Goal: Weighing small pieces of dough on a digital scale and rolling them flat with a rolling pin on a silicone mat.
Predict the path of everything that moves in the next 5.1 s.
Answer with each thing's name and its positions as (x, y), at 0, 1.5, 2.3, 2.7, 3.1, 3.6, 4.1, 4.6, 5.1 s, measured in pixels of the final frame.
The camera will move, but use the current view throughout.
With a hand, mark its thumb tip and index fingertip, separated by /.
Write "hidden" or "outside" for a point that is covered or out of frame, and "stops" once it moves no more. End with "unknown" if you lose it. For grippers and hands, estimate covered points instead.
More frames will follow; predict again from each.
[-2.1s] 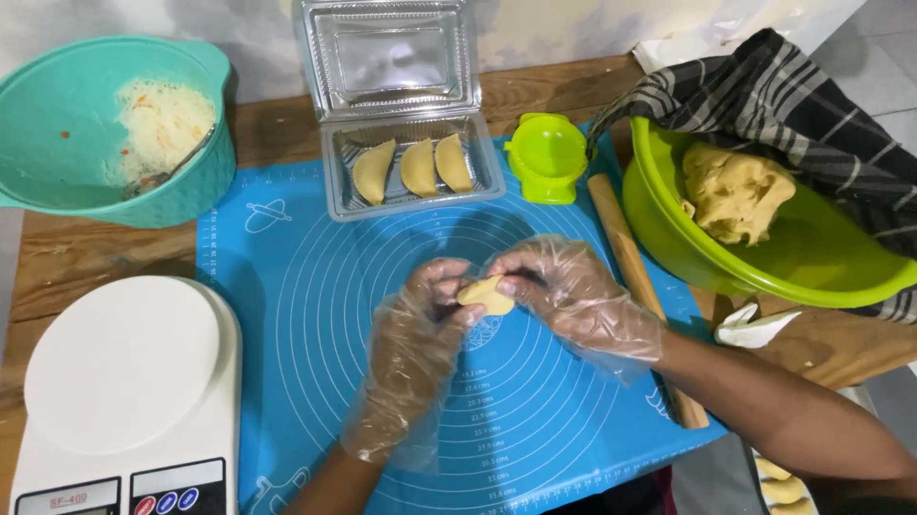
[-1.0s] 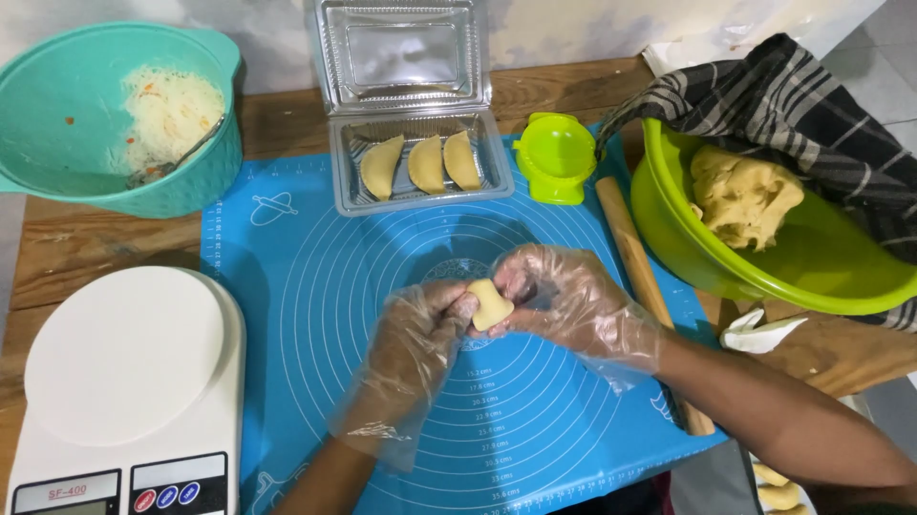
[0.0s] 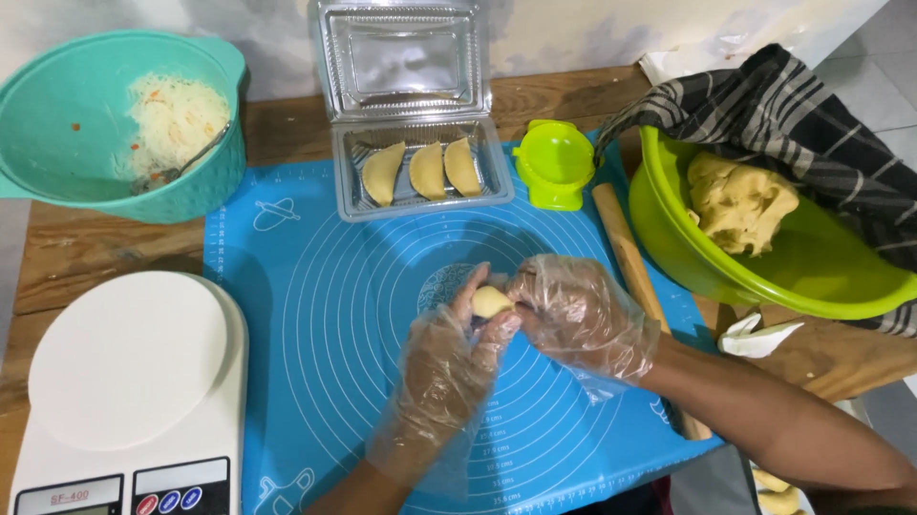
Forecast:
small piece of yellow dough: (490, 300) (496, 301) (496, 291) (494, 295) (501, 297) (508, 310) (475, 286) (495, 294) (489, 292)
left hand: (509, 306)/(483, 266) (471, 317)/(467, 325) (512, 302)/(481, 283) (517, 303)/(494, 274) (504, 308)/(492, 259) (517, 330)/(514, 275) (505, 311)/(499, 268) (488, 316)/(482, 278) (483, 313)/(477, 282)
right hand: (517, 295)/(519, 303) (502, 313)/(492, 283) (495, 301)/(494, 286) (500, 301)/(505, 288) (507, 292)/(496, 280) (515, 311)/(485, 287) (512, 291)/(497, 276) stops

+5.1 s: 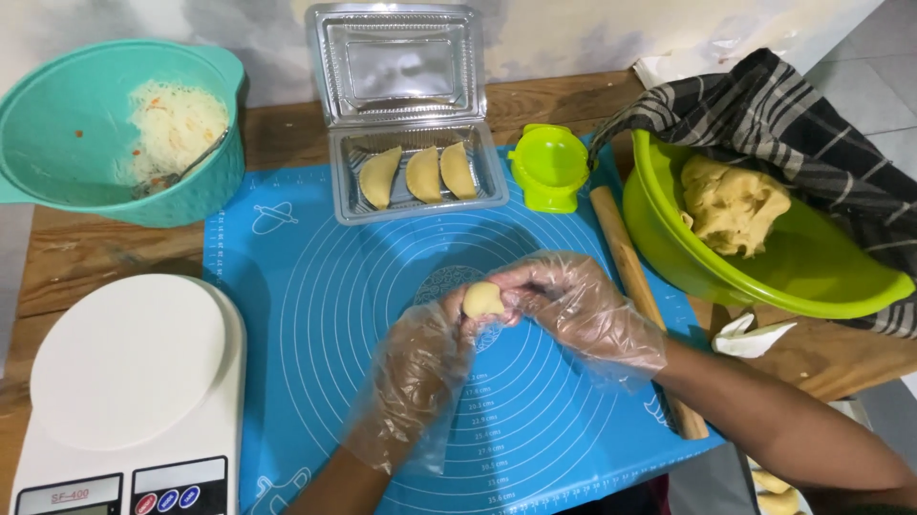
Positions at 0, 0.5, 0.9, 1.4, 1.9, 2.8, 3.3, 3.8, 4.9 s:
left hand: (478, 320)/(472, 288) (493, 324)/(474, 314) (476, 322)/(469, 293) (468, 327)/(478, 305) (471, 316)/(476, 278) (478, 307)/(483, 288) (482, 301)/(482, 279) (458, 296)/(468, 284) (471, 301)/(430, 237)
right hand: (509, 299)/(494, 283) (492, 316)/(489, 275) (502, 296)/(497, 286) (495, 300)/(488, 275) (490, 311)/(493, 284) (491, 310)/(497, 288) (491, 315)/(502, 292) (484, 319)/(486, 290) (483, 315)/(469, 267)

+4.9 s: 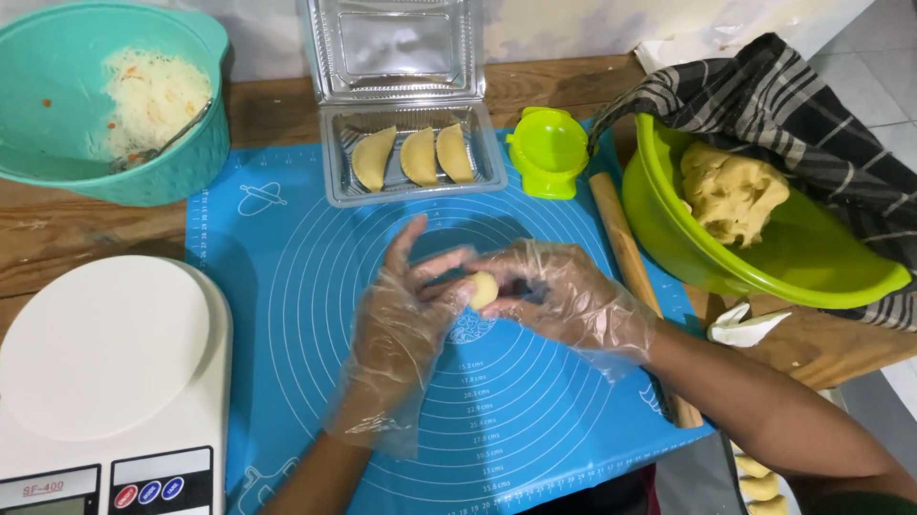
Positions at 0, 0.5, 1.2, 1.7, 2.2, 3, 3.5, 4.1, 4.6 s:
small piece of yellow dough: (481, 289) (487, 278) (482, 277) (483, 285) (490, 283) (478, 278) (478, 281) (484, 283) (461, 327)
left hand: (473, 289)/(429, 223) (479, 293)/(471, 265) (483, 295)/(474, 265) (469, 289)/(461, 259) (490, 300)/(469, 267) (491, 291)/(456, 249) (477, 287)/(411, 206) (481, 287)/(454, 231) (466, 314)/(441, 297)
right hand: (485, 305)/(471, 254) (486, 301)/(488, 263) (490, 280)/(479, 272) (497, 267)/(478, 253) (501, 262)/(490, 272) (485, 304)/(489, 257) (487, 291)/(477, 261) (491, 290)/(482, 260) (577, 306)/(596, 273)

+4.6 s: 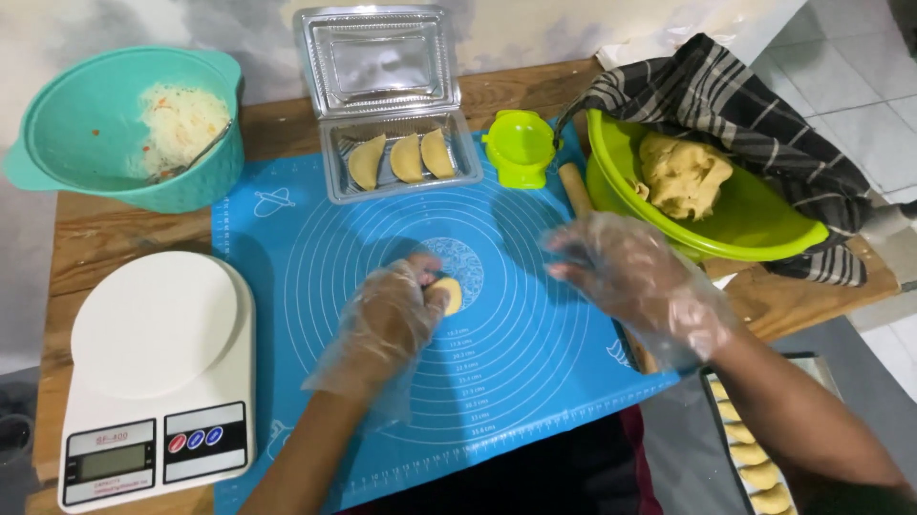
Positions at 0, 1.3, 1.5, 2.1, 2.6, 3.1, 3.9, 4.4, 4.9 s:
small piece of yellow dough: (446, 296) (438, 313) stops
wooden rolling pin: (606, 262) (441, 287) (435, 293) (433, 275) (436, 291) (439, 305) (447, 329) (443, 315) (433, 289)
left hand: (450, 286)/(430, 275) (419, 235)/(397, 179) (408, 235)/(373, 181) (391, 202)/(329, 153) (404, 240)/(354, 190) (411, 265)/(363, 215) (414, 304)/(369, 254) (405, 282)/(357, 232) (393, 239)/(344, 184)
right hand: (539, 271)/(556, 245) (484, 290)/(467, 285) (464, 273)/(448, 266) (465, 220)/(459, 207) (473, 251)/(462, 216) (474, 271)/(466, 226) (492, 293)/(475, 248) (492, 275)/(470, 230) (479, 237)/(469, 208)

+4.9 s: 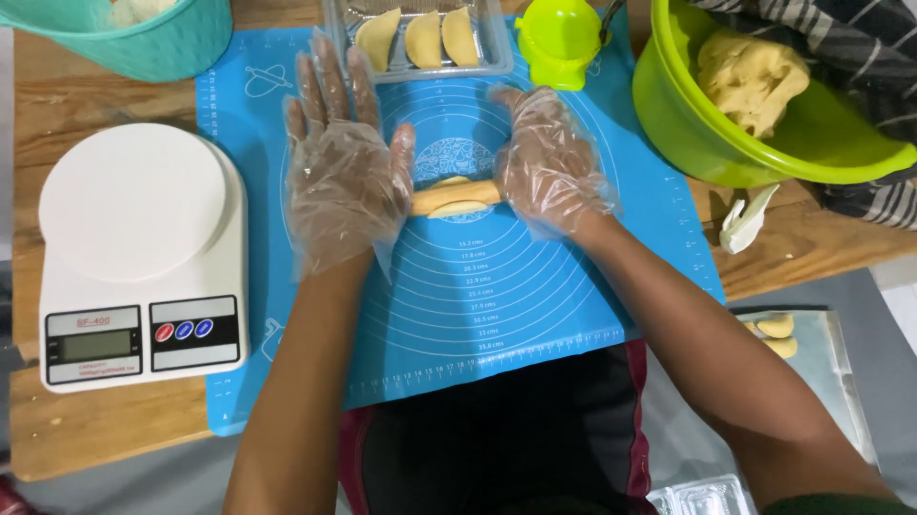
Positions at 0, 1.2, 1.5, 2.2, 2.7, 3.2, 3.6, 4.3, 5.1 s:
small piece of yellow dough: (457, 197) (457, 197) (465, 224) (481, 262) (489, 234) (479, 197) (465, 208) stops
wooden rolling pin: (449, 196) (450, 213) (457, 225) (471, 250) (448, 243) (534, 312) (507, 202) (477, 220) (471, 186)
left hand: (408, 127)/(352, 48) (410, 175)/(367, 113) (412, 200)/(380, 146) (436, 254)/(399, 200) (466, 255)/(457, 231) (464, 202)/(454, 175) (397, 134)/(391, 150) (431, 163)/(387, 109) (422, 109)/(361, 37)
right hand: (505, 138)/(498, 101) (502, 176)/(500, 167) (517, 188)/(515, 187) (552, 223)/(523, 220) (541, 242)/(521, 235) (612, 261)/(591, 249) (574, 230)/(560, 197) (518, 180)/(517, 191) (503, 113)/(510, 141)

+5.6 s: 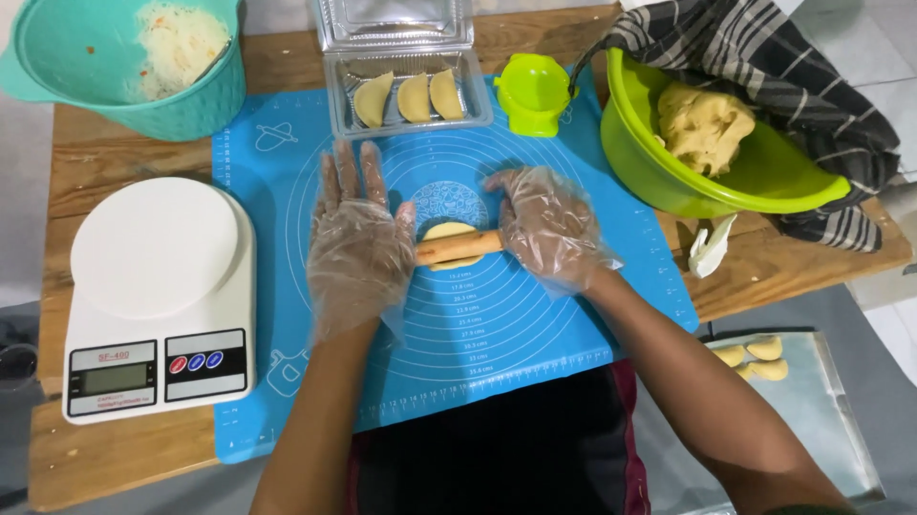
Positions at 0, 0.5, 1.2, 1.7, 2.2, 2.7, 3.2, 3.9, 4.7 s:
small piece of yellow dough: (453, 246) (453, 246) (460, 288) (451, 252) (451, 252) (460, 285) (468, 308) (472, 277) (451, 291)
wooden rolling pin: (458, 246) (461, 259) (468, 286) (458, 256) (454, 251) (466, 283) (472, 302) (466, 280) (499, 265)
left hand: (409, 203)/(365, 145) (411, 230)/(381, 179) (415, 270)/(390, 224) (397, 222)/(362, 166) (389, 222)/(356, 171) (408, 282)/(383, 229) (426, 312)/(392, 262) (457, 298)/(470, 268) (392, 250)/(390, 246)
right hand: (497, 202)/(491, 201) (500, 220)/(497, 214) (518, 250)/(511, 237) (508, 221)/(493, 173) (506, 217)/(494, 170) (511, 249)/(507, 226) (517, 269)/(511, 275) (520, 269)/(513, 259) (566, 291)/(565, 254)

